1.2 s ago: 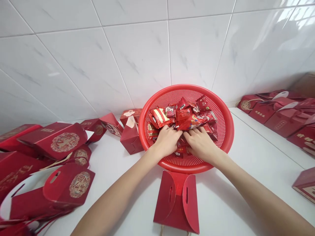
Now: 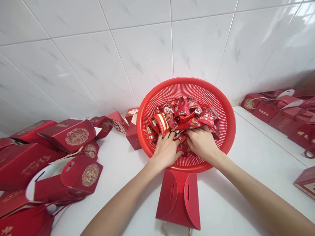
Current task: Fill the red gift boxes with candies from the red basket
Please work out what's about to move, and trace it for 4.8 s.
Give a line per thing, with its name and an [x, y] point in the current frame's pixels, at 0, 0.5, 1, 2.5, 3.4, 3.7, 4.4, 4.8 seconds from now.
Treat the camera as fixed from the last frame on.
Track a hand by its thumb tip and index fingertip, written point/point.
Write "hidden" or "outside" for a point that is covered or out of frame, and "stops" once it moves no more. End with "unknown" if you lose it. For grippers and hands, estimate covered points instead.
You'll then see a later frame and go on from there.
red plastic basket: [186, 125] [184, 124] [183, 125] [189, 126] [192, 128] [191, 129] [183, 132] [181, 133]
left hand: [182, 151]/[179, 145] [180, 145]/[181, 149] [178, 143]/[180, 149] [172, 143]/[177, 133] [182, 157]/[191, 147] [192, 162]/[193, 145] [187, 140]/[186, 134] [176, 147]/[173, 149]
right hand: [190, 136]/[189, 138] [192, 137]/[182, 139] [188, 137]/[186, 142] [179, 145]/[177, 151] [224, 108]/[231, 110] [223, 108]/[228, 109] [222, 106]/[222, 106] [221, 107]/[223, 108]

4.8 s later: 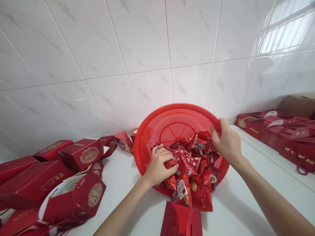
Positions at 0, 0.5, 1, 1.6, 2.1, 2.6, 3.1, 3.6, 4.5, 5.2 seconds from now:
red plastic basket: [181, 151] [184, 147] [182, 147] [181, 146] [181, 144] [182, 142] [178, 138] [177, 139] stops
left hand: [177, 164]/[175, 166] [184, 144]/[185, 142] [196, 145]/[196, 137] [190, 154]/[193, 148] [202, 189]/[209, 183] [186, 149]/[188, 150] [183, 139]/[185, 140] [184, 136]/[186, 131] [168, 133]/[170, 136] [168, 133]/[170, 138]
right hand: [212, 128]/[214, 129] [215, 128]/[216, 127] [216, 128]/[214, 127] [214, 128]/[214, 127] [214, 129]/[213, 125] [213, 130]/[211, 124] [203, 133]/[206, 126] [200, 134]/[202, 128] [174, 144]/[173, 130] [180, 135]/[182, 135]

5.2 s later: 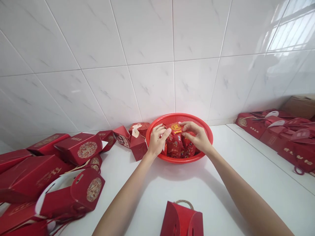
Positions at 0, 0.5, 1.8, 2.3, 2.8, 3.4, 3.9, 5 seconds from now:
bunch of red wrapped candies: [176, 130] [187, 128] [191, 129] [190, 132] [191, 130] [191, 131] [184, 133] [184, 148]
left hand: [169, 130]/[172, 135] [177, 151]/[180, 137] [177, 131]/[179, 135] [179, 139]/[186, 130] [173, 151]/[181, 152] [174, 131]/[174, 129] [170, 127]/[171, 126] [178, 155]/[181, 149]
right hand: [182, 133]/[184, 133] [185, 128]/[191, 124] [190, 128]/[196, 127] [185, 127]/[187, 125] [188, 125]/[193, 123] [187, 127]/[192, 124] [182, 131]/[183, 126] [184, 157]/[181, 140]

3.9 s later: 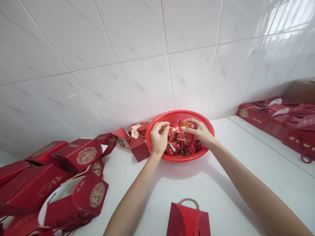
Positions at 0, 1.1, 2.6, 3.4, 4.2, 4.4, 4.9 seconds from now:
red gift box with rope handles: [188, 222] [188, 222] [183, 196] [189, 196] [195, 214] [195, 215] [197, 208]
bunch of red wrapped candies: [184, 130] [183, 149] [175, 182] [222, 204] outside outside [233, 203]
left hand: [169, 126]/[170, 125] [177, 159]/[181, 150] [167, 173]/[170, 178] [180, 181]/[176, 195] [185, 198]/[181, 199] [181, 233]/[183, 198] [184, 232]/[182, 229]
right hand: [181, 129]/[183, 123] [184, 161]/[179, 142] [185, 204]/[171, 185] [246, 235]/[214, 209] outside outside [256, 227]/[218, 193]

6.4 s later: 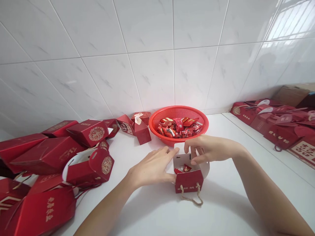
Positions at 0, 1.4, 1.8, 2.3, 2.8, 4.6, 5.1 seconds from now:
red gift box with rope handles: [188, 175] [191, 173] [192, 169] [196, 169] [198, 159] [230, 110] [230, 110]
red gift box with gold emblem: [89, 132] [89, 132] [89, 132] [89, 132] [89, 132] [89, 132] [104, 118]
left hand: [181, 180]/[180, 155] [197, 184]/[193, 163] [194, 167]/[189, 168] [187, 158]/[186, 159] [195, 165]/[197, 150] [186, 165]/[190, 167] unknown
right hand: [192, 164]/[188, 158] [196, 159]/[193, 160] [199, 158]/[204, 160] [197, 170]/[197, 162] [195, 168]/[197, 156] [182, 192]/[173, 189] unknown

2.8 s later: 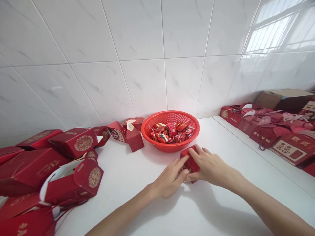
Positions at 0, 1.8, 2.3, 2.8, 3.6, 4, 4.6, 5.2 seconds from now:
red gift box with rope handles: [190, 163] [218, 113] stops
red gift box with gold emblem: [74, 142] [74, 142] [92, 126] [108, 111] [183, 160] [180, 168] [189, 191] [180, 178]
left hand: [188, 169]/[190, 154] [180, 170]/[183, 171] unknown
right hand: [188, 172]/[191, 160] [176, 198]/[166, 196] unknown

